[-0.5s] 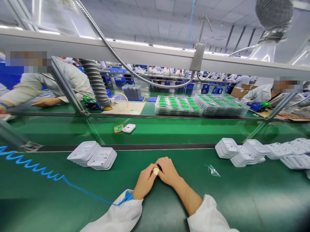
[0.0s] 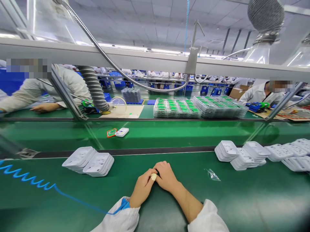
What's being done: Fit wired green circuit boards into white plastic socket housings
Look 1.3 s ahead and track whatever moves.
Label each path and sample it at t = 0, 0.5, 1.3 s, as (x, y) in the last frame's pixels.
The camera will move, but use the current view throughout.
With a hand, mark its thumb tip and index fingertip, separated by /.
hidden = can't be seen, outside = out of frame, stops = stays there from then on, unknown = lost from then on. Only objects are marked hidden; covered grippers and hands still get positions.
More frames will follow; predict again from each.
left hand: (156, 174)/(158, 175) (155, 175)/(156, 178) (144, 170)/(148, 172)
right hand: (154, 173)/(155, 173) (154, 174)/(154, 173) (157, 171)/(157, 166)

